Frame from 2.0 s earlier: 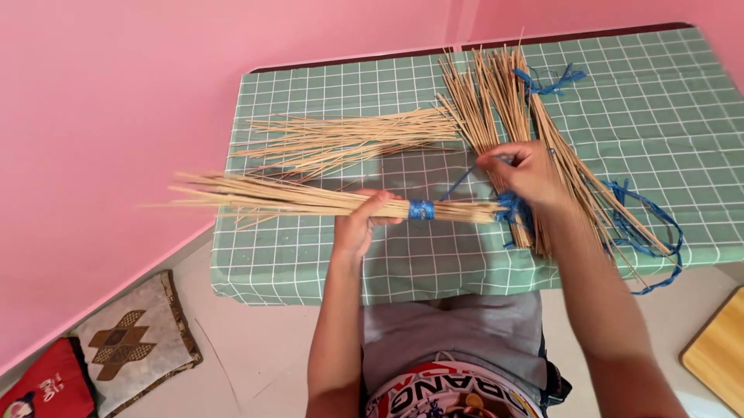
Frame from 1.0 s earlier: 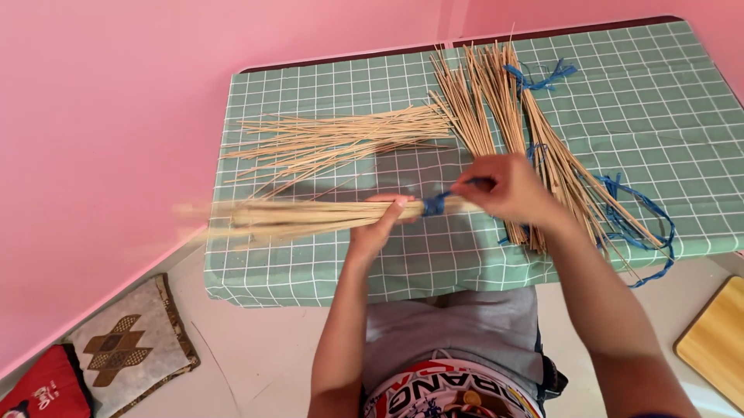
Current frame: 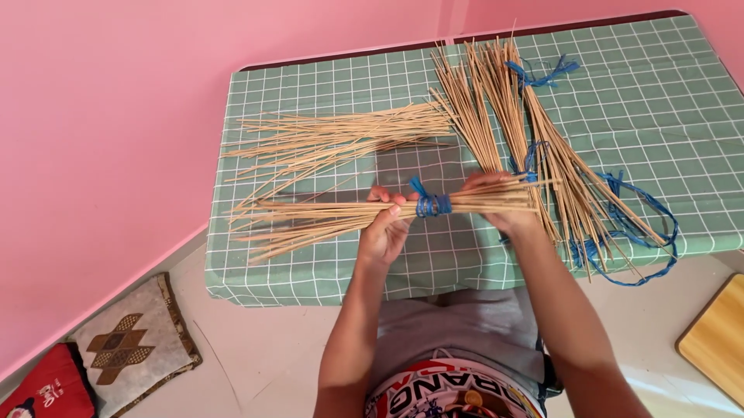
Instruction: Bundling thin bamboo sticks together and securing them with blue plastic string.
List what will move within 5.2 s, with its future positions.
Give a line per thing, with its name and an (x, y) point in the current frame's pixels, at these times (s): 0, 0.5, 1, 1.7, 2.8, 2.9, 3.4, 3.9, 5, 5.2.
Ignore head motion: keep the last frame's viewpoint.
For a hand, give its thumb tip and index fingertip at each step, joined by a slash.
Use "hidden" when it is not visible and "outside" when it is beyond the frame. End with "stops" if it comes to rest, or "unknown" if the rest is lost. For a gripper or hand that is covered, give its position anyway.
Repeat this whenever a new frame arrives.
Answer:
thick bundle of bamboo sticks: (378, 211) (355, 207) (355, 211) (355, 196) (354, 203) stops
blue plastic string: (432, 206) (417, 206) (429, 200) (428, 205) (422, 209) stops
left hand: (397, 206)/(384, 198) (378, 190)/(373, 182) (410, 215)/(385, 179) (402, 220)/(385, 179) (412, 197)/(403, 186) (410, 197)/(402, 194) (406, 192)/(403, 191) (413, 196)/(404, 198) stops
right hand: (472, 192)/(462, 190) (460, 185)/(461, 172) (448, 183)/(447, 176) (435, 186)/(439, 184) (428, 205)/(429, 198) (427, 205)/(428, 197) (426, 203)/(423, 195) (419, 200)/(428, 175) (420, 209)/(417, 201) (423, 205)/(418, 190)

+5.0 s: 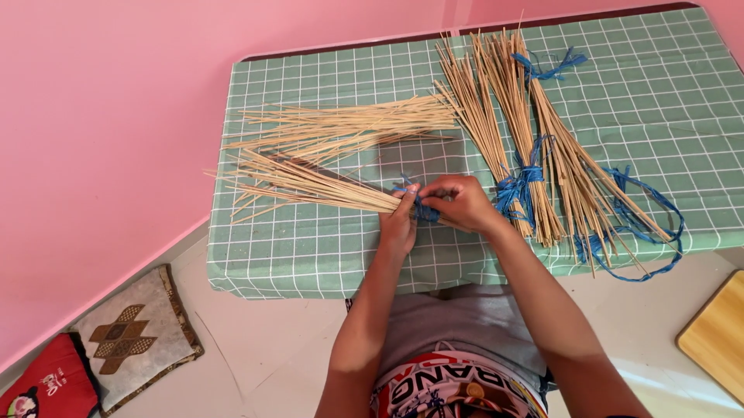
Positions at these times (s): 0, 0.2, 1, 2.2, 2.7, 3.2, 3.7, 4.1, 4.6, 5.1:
thick bundle of bamboo sticks: (358, 196) (358, 196) (348, 195) (405, 157) (406, 163) (372, 163) (384, 159) (484, 174) (574, 149) (662, 144)
blue plastic string: (424, 207) (426, 205) (417, 204) (439, 223) (433, 225) (413, 209) (412, 217) (449, 271) (476, 196) (593, 102)
left hand: (413, 186)/(407, 197) (416, 187)/(410, 198) (399, 181)/(395, 192) (406, 171)/(428, 165) (408, 168)/(425, 163) (379, 158)/(387, 160) (389, 159)/(401, 153) (459, 216)/(465, 196) (381, 194)/(380, 178) (368, 196)/(372, 180)
right hand: (425, 204)/(422, 195) (428, 200)/(424, 184) (433, 199)/(434, 193) (444, 243)/(451, 212) (433, 242)/(437, 220) (441, 239)/(440, 214) (451, 229)/(445, 217) (485, 175)/(450, 166) (576, 151)/(566, 136) (653, 161)/(662, 137)

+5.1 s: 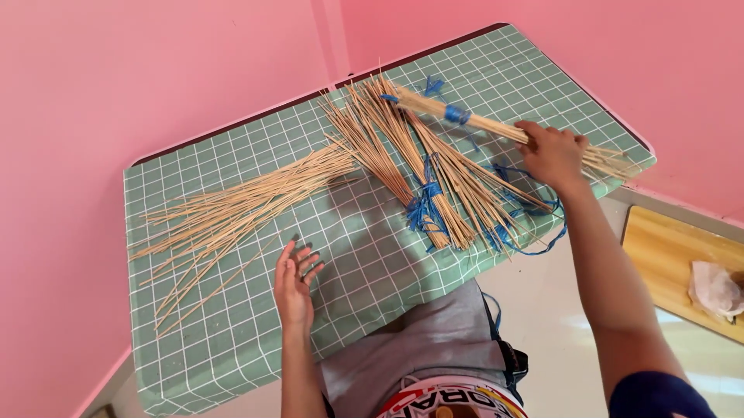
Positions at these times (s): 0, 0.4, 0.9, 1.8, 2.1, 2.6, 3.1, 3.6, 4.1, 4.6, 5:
thick bundle of bamboo sticks: (517, 135) (522, 143) (514, 149) (500, 148) stops
blue plastic string: (457, 115) (474, 119) (463, 123) (461, 130) stops
left hand: (289, 260)/(291, 242) (288, 264)/(290, 249) (298, 261)/(303, 247) (312, 223)/(317, 224) (297, 226)/(304, 228) (295, 224)/(305, 221) (291, 227)/(302, 224) (282, 224)/(300, 212) (277, 225)/(295, 216) (278, 225)/(300, 217) (276, 224)/(307, 222)
right hand: (519, 149)/(518, 128) (527, 154)/(526, 138) (502, 166)/(502, 143) (360, 251)/(354, 240) (357, 224)/(358, 217) (350, 183)/(352, 184) (355, 218)/(349, 218) (344, 197)/(340, 194) (330, 195)/(333, 190) (331, 180)/(332, 183) (321, 230)/(318, 226)

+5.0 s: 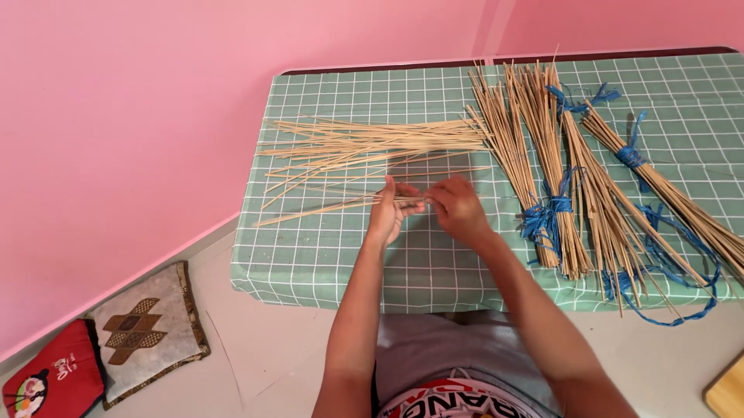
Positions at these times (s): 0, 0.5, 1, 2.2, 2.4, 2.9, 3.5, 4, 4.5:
left hand: (385, 177)/(412, 186) (377, 177)/(407, 185) (377, 178)/(404, 184) (381, 175)/(409, 172) (386, 177)/(413, 180) (379, 175)/(408, 181) (386, 175)/(403, 190) stops
right hand: (428, 199)/(426, 194) (475, 202)/(520, 180) (480, 198)/(483, 179) (454, 182)/(453, 179) (448, 194)/(447, 188) (478, 190)/(521, 172) (476, 191)/(486, 180) (464, 166)/(469, 149) (455, 159)/(455, 158)

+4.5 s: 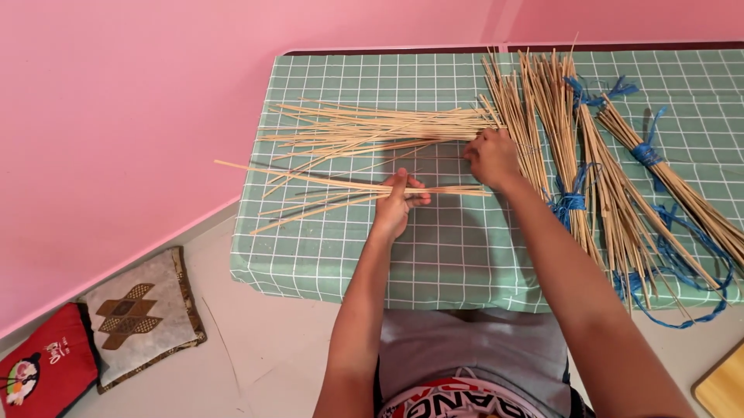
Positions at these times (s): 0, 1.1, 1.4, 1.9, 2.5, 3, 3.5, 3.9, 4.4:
left hand: (399, 169)/(414, 183) (381, 172)/(406, 191) (379, 171)/(404, 197) (379, 171)/(405, 199) (377, 172)/(407, 191) (394, 174)/(413, 178) stops
right hand: (466, 154)/(465, 153) (473, 200)/(483, 189) (472, 176)/(483, 168) (470, 145)/(466, 145) (486, 149)/(479, 149) (482, 171)/(473, 165) (471, 174)/(471, 158) (497, 179)/(551, 166) (491, 193)/(529, 173)

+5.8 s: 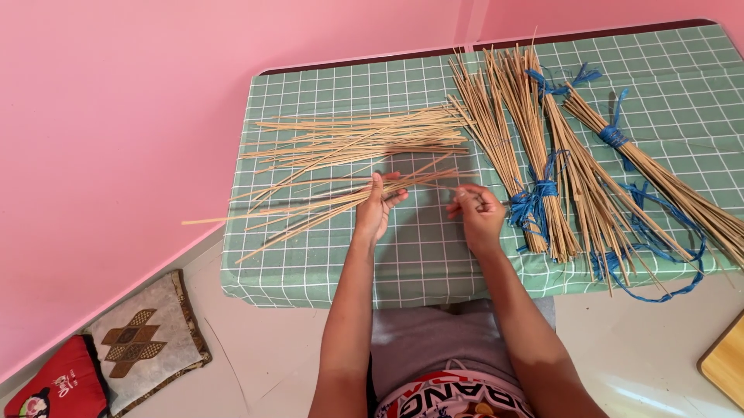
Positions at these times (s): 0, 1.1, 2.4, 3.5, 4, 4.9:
left hand: (372, 173)/(394, 172) (377, 175)/(393, 177) (383, 179)/(392, 180) (371, 176)/(391, 187) stops
right hand: (460, 191)/(461, 187) (458, 193)/(486, 172) (472, 186)/(495, 178) (467, 191)/(485, 175) (462, 194)/(467, 178) (472, 185)/(493, 158)

